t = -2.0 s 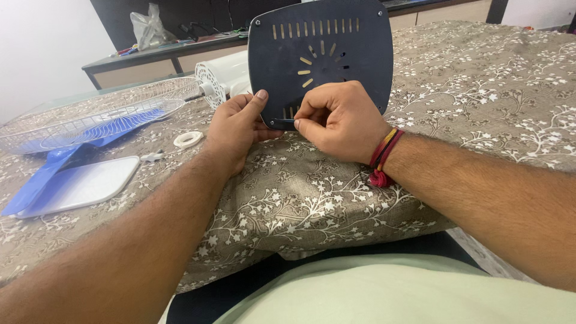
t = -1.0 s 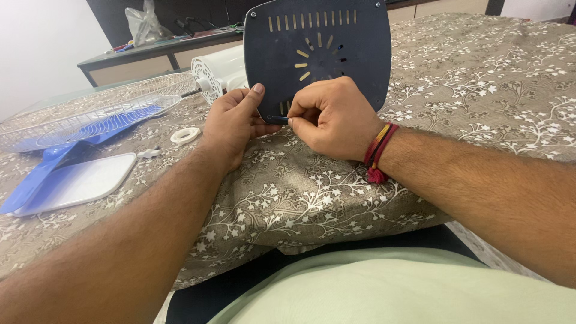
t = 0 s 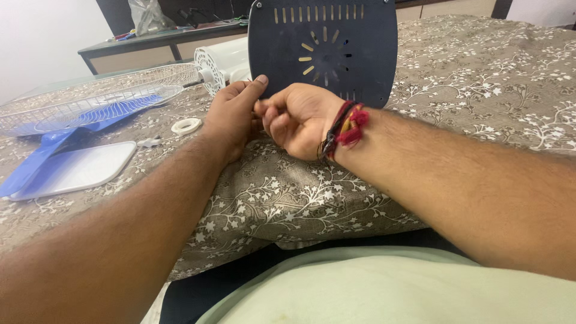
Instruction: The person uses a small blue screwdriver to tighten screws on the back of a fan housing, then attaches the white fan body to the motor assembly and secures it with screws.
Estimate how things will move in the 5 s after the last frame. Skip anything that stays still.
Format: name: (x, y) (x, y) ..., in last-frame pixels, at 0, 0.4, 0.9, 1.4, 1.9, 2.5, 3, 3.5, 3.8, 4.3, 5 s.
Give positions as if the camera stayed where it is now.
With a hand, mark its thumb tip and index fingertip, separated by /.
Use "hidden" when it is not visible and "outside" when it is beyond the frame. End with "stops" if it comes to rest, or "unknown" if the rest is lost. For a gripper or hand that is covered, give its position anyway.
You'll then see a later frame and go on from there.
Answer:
white fan stand with dark base plate: (322, 50) (320, 49) (323, 34) (324, 42) (323, 47) (324, 46) (324, 50) (324, 50) (325, 53) (321, 52) (324, 48)
small blue screwdriver: (296, 103) (299, 100) hidden hidden hidden (278, 107) hidden hidden hidden (281, 111) (279, 108)
right hand: (265, 105)/(264, 107) (294, 93)/(297, 107) (283, 99)/(281, 97) (286, 103)/(284, 104) (288, 108)/(287, 108) (289, 105)/(289, 106) (292, 108)/(282, 107) (287, 119)/(283, 117) (275, 114)/(276, 118) (290, 115)/(292, 113) (290, 110)/(290, 107)

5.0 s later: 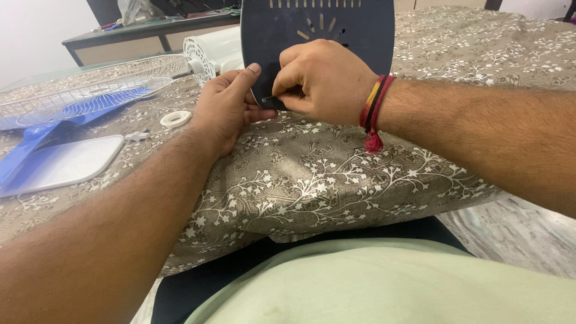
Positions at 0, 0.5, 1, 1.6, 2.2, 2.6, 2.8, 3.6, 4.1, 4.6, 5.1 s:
white fan stand with dark base plate: (319, 35) (319, 34) (319, 37) (319, 35) (318, 38) (319, 27) (320, 31) (325, 16) (316, 37) stops
small blue screwdriver: (272, 97) (272, 96) (274, 97) (273, 96) (269, 102) hidden hidden hidden hidden (288, 96) (274, 107)
right hand: (283, 100)/(283, 96) (283, 99)/(282, 95) (288, 96)/(285, 97) (287, 99)/(286, 98) (279, 106)/(279, 115) (284, 82)/(279, 84) (283, 88)/(277, 89) (294, 90)/(285, 94) (281, 104)/(273, 109) (300, 100)/(290, 99) (284, 111)/(289, 110)

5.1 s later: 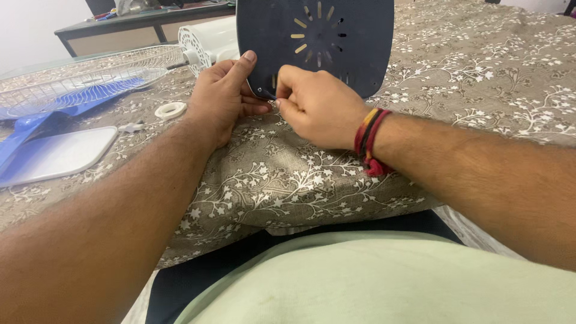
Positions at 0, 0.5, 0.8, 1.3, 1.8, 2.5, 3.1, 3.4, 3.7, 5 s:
white fan stand with dark base plate: (316, 28) (316, 29) (315, 29) (316, 26) (316, 27) (315, 26) (314, 24) (313, 23) (298, 25) (339, 17)
small blue screwdriver: (272, 97) (269, 93) (266, 92) (266, 90) hidden hidden (292, 73) (296, 65) (362, 14) (307, 98)
left hand: (249, 54)/(257, 77) (250, 54)/(255, 79) (249, 54)/(257, 78) (249, 52)/(256, 78) (250, 53)/(255, 79) (247, 53)/(253, 76) (263, 85)/(259, 68) (260, 86)/(255, 69) (258, 77)/(228, 37) (255, 84)/(255, 81)
right hand: (282, 102)/(287, 101) (278, 93)/(282, 96) (278, 93)/(282, 96) (277, 92)/(282, 93) (278, 98)/(279, 97) (252, 88)/(250, 87) (302, 84)/(296, 79) (312, 73)/(305, 72) (365, 24)/(365, 19) (320, 106)/(320, 103)

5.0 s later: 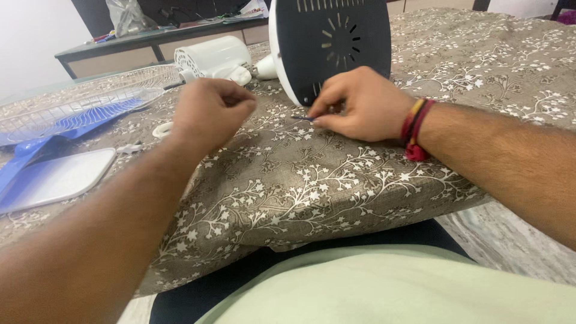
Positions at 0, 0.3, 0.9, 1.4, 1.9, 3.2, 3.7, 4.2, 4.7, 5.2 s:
white fan stand with dark base plate: (331, 40) (331, 40) (319, 38) (370, 34) (369, 42) (363, 35) (367, 41) (370, 46) stops
small blue screwdriver: (303, 118) hidden hidden hidden hidden hidden hidden (252, 136) (234, 130) (228, 137)
left hand: (253, 107)/(253, 104) (242, 124)/(235, 105) (280, 120)/(291, 81) (261, 120)/(246, 65) (270, 131)/(268, 89) (281, 114)/(267, 89) (268, 100)/(259, 87) (232, 144)/(235, 137) (214, 134)/(214, 128) (192, 163)/(195, 155)
right hand: (316, 126)/(316, 122) (254, 114)/(258, 106) (286, 89)/(336, 2) (381, 71)/(389, 12) (389, 62)/(397, 69) (321, 106)/(285, 74) (295, 117)/(280, 79) (295, 120)/(289, 85) (295, 116)/(288, 87) (296, 115)/(288, 89)

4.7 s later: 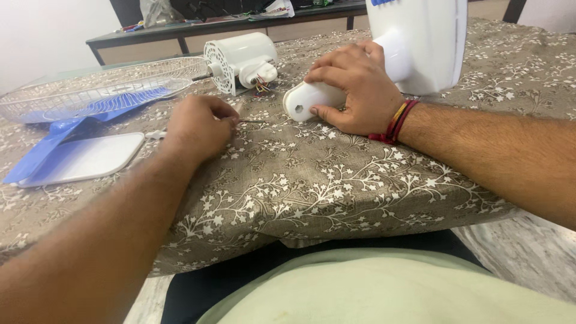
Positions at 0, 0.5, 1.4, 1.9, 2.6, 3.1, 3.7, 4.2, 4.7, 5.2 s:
white fan stand with dark base plate: (402, 47) (400, 47) (409, 48) (386, 41) (372, 28) (374, 8) (364, 17) (374, 23) stops
metal bolt: hidden (218, 144) (305, 104) (315, 73) (391, 37) (339, 40) hidden hidden hidden hidden
left hand: (232, 123)/(233, 118) (210, 150)/(213, 143) (300, 103)/(296, 102) (298, 111)/(295, 80) (305, 68)/(311, 51) (275, 64)/(296, 77) (295, 105)/(290, 75) (256, 121)/(254, 106) (239, 121)/(237, 111) (299, 107)/(294, 86)
right hand: (315, 111)/(311, 82) (316, 110)/(310, 83) (307, 114)/(308, 101) (325, 79)/(322, 78) (396, 38)/(384, 49) (346, 47)/(338, 46) (343, 105)/(341, 101) (327, 102)/(329, 99) (313, 122)/(317, 119) (291, 117)/(293, 107)

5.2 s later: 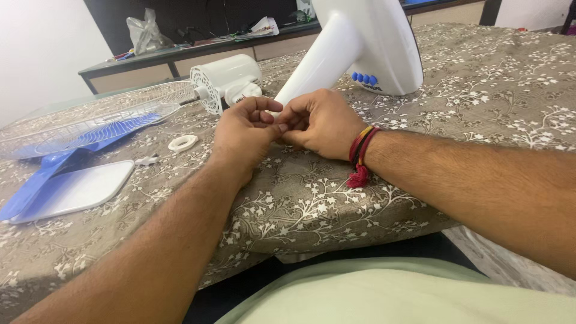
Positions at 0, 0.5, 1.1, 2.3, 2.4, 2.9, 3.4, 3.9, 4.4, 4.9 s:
white fan stand with dark base plate: (351, 40) (353, 40) (307, 49) (344, 42) (343, 42) (331, 44) (331, 44) (329, 46) (333, 46) (336, 47)
metal bolt: hidden hidden hidden hidden hidden hidden hidden (325, 125) (285, 123) (285, 126)
left hand: (287, 128)/(282, 108) (277, 127)/(271, 107) (271, 114)/(271, 113) (280, 123)/(274, 108) (280, 122)/(274, 108) (277, 119)/(273, 108) (277, 119)/(272, 109) (274, 122)/(269, 98) (281, 135)/(270, 100) (282, 135)/(272, 99)
right hand: (279, 138)/(281, 129) (292, 129)/(285, 126) (292, 120)/(291, 116) (290, 136)/(292, 130) (288, 135)/(291, 130) (290, 133)/(289, 127) (287, 136)/(291, 130) (342, 129)/(327, 123) (292, 119)/(292, 104) (293, 124)/(295, 101)

